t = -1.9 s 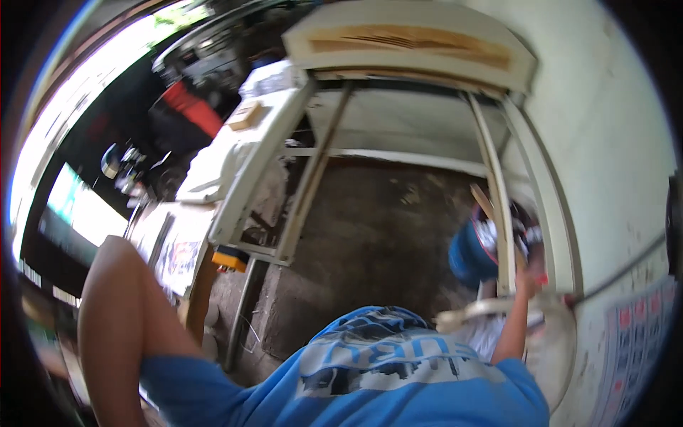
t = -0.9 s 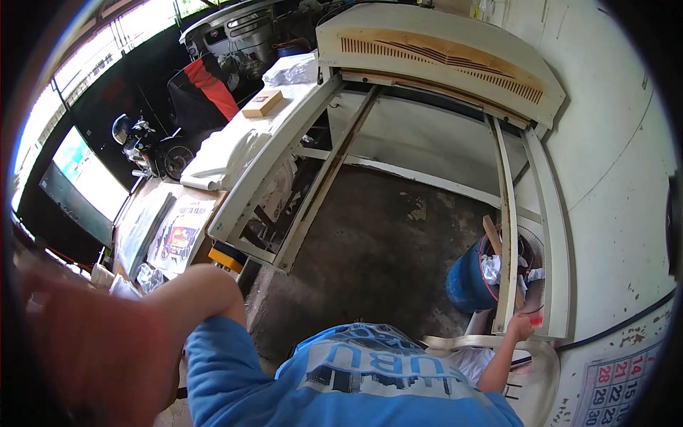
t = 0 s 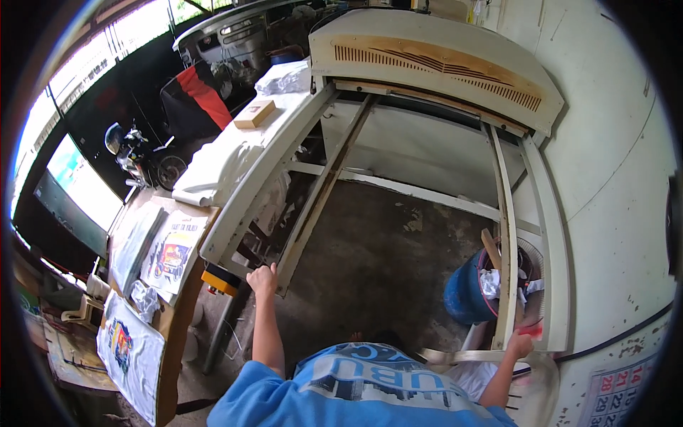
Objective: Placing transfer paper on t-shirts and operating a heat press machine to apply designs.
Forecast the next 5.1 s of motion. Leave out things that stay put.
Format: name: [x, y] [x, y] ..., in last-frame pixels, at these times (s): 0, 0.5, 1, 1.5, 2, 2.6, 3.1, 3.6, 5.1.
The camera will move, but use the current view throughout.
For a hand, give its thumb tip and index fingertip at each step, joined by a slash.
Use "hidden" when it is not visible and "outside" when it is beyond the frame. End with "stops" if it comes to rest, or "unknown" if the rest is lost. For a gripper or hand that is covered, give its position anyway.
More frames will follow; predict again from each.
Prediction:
left hand: [274, 263]/[267, 274] [277, 263]/[269, 274] [275, 264]/[270, 273] [273, 264]/[267, 271] [276, 262]/[270, 270] [277, 262]/[274, 269] [276, 262]/[272, 269] [274, 258]/[271, 263] [262, 253]/[263, 255]

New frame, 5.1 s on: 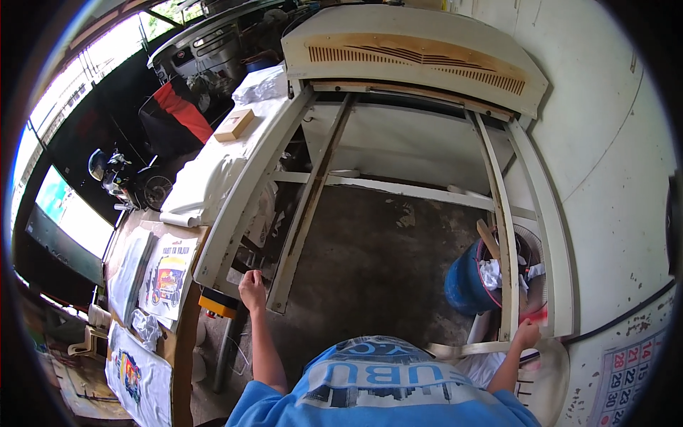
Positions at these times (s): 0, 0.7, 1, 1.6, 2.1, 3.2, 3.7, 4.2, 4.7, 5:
left hand: [256, 271]/[257, 273] [257, 271]/[257, 272] [256, 272]/[256, 272] [253, 271]/[254, 272] [256, 270]/[256, 273] [283, 307]/[269, 293] stops
right hand: [530, 321]/[530, 327] [528, 322]/[529, 329] [529, 322]/[529, 328] [528, 321]/[528, 326] [531, 312]/[533, 322] [507, 331]/[519, 329] [506, 331]/[518, 329] stops

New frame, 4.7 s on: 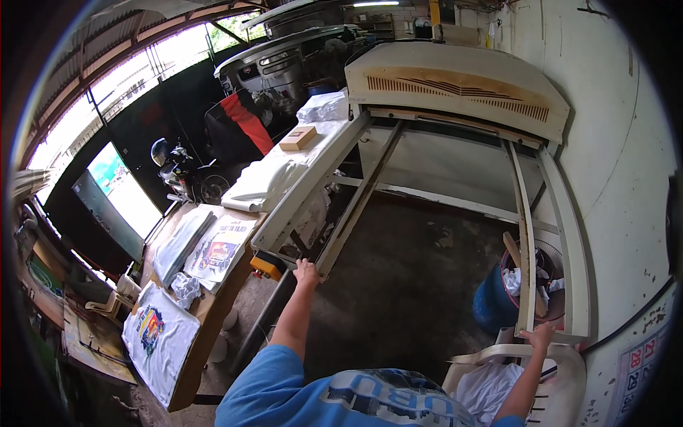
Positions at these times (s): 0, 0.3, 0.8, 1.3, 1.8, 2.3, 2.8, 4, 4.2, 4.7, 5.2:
white printed t-shirt panel: hidden hidden hidden hidden [407, 119] [407, 119] [407, 119] [378, 185] [369, 187] [328, 224] [331, 219]
white printed t-shirt panel: hidden hidden hidden hidden [501, 137] [501, 137] [501, 137] [501, 137] [501, 137] [492, 200] [490, 201]
left hand: [321, 282]/[314, 270] [322, 282]/[312, 271] [323, 281]/[312, 268] [323, 281]/[312, 271] [322, 282]/[312, 270] [321, 282]/[313, 266] [299, 236]/[297, 236] [293, 207]/[292, 208] [285, 213]/[284, 213] [227, 268]/[225, 269] [239, 261]/[241, 260]
right hand: [523, 334]/[535, 335] [522, 334]/[534, 336] [523, 334]/[535, 333] [524, 334]/[536, 335] [522, 335]/[534, 334] [522, 334]/[534, 335] [509, 349]/[528, 340] [415, 402]/[416, 402] [434, 353]/[436, 351] [453, 246]/[460, 247] [459, 239]/[460, 241]

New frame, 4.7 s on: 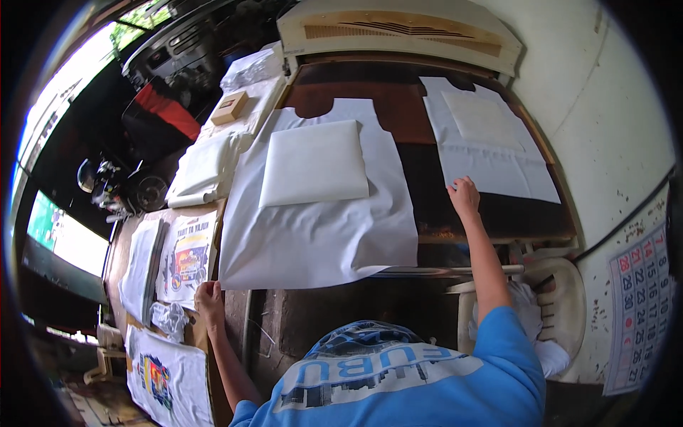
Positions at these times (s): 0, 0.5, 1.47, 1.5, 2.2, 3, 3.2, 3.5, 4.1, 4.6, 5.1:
white printed t-shirt panel: [486, 139] [481, 139] [468, 192] stops
white transfer paper sheet: [315, 163] [315, 163] [325, 162] [326, 163] [292, 232] [298, 247] [286, 249] [260, 263] [166, 254] [158, 140] [199, 166]
white transfer paper sheet: [481, 120] [481, 120] [481, 120] [481, 120] [437, 163] [309, 232] [301, 235] [271, 252] [179, 239] [166, 134] [201, 162]
left hand: [217, 283]/[214, 285] [227, 269]/[227, 267] [270, 200]/[262, 206] [272, 199]/[267, 205] [275, 301]/[278, 298] [292, 294]/[298, 296] [284, 295]/[292, 297] [252, 309]/[263, 313] [186, 318]/[189, 316] [190, 324]/[184, 342] [192, 328]/[186, 347]
right hand: [451, 186]/[458, 186] [455, 179]/[456, 181] [455, 246]/[459, 244] [457, 237]/[460, 234] [425, 192]/[424, 188] [333, 301]/[333, 297] [330, 300]/[331, 307] [303, 285]/[299, 282] [168, 236]/[168, 232] [170, 125]/[171, 120] [208, 173]/[213, 174]

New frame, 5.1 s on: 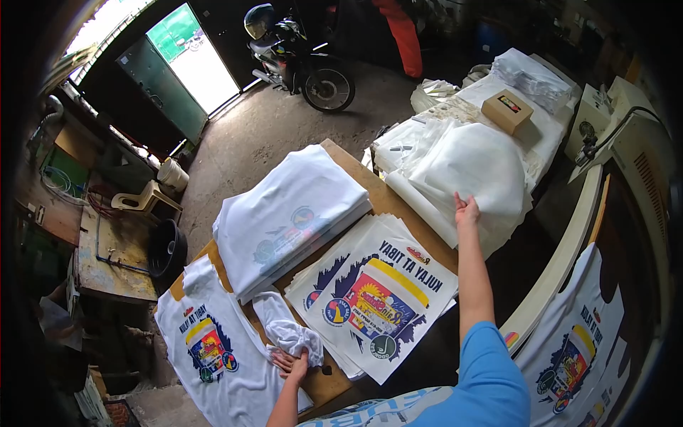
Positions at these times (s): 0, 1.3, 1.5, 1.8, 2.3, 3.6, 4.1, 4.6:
white printed t-shirt panel: [560, 374] [560, 374] [560, 374] [560, 374] [560, 374] [560, 374] [560, 374] [537, 384]
white printed t-shirt panel: [603, 400] [603, 400] [603, 400] [603, 400] [569, 424] [620, 336] [540, 367] [539, 364]
left hand: [306, 348]/[276, 349] [331, 376]/[311, 367] [382, 413]/[380, 403] outside outside outside/[586, 424] [445, 405]/[443, 399] [452, 404]/[450, 399]
right hand: [471, 193]/[470, 195] outside outside outside outside unknown

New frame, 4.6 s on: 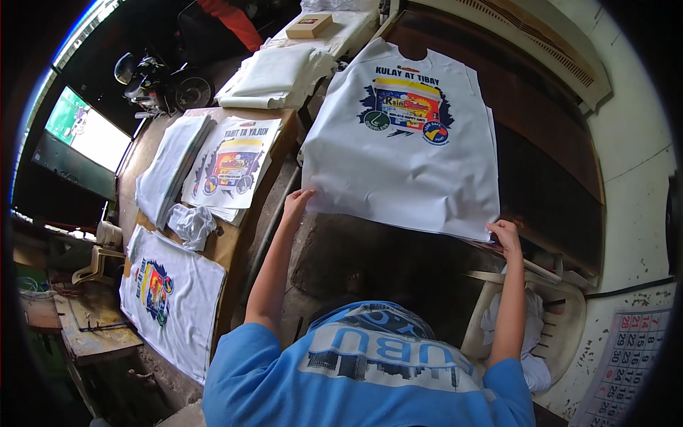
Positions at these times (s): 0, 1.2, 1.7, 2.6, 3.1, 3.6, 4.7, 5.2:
white printed t-shirt panel: [400, 144] [378, 285] [298, 371] [138, 331] [112, 318] [117, 303] [173, 302] [176, 302]
white printed t-shirt panel: [403, 141] [381, 300] [295, 383] [140, 327] [110, 320] [118, 302] [163, 305] [166, 306]
left hand: [312, 190]/[314, 193] [300, 367]/[303, 368] [203, 424]/[206, 419] [88, 387]/[89, 385] [108, 399]/[107, 393] [82, 360]/[82, 356] [201, 376]/[205, 375] [206, 376]/[207, 377]
right hand: [489, 225]/[492, 229] [466, 321]/[465, 323] [404, 310]/[401, 307] [66, 238]/[68, 234] [115, 232]/[115, 226] [76, 220]/[76, 218] [218, 255]/[223, 257] [234, 258]/[238, 256]

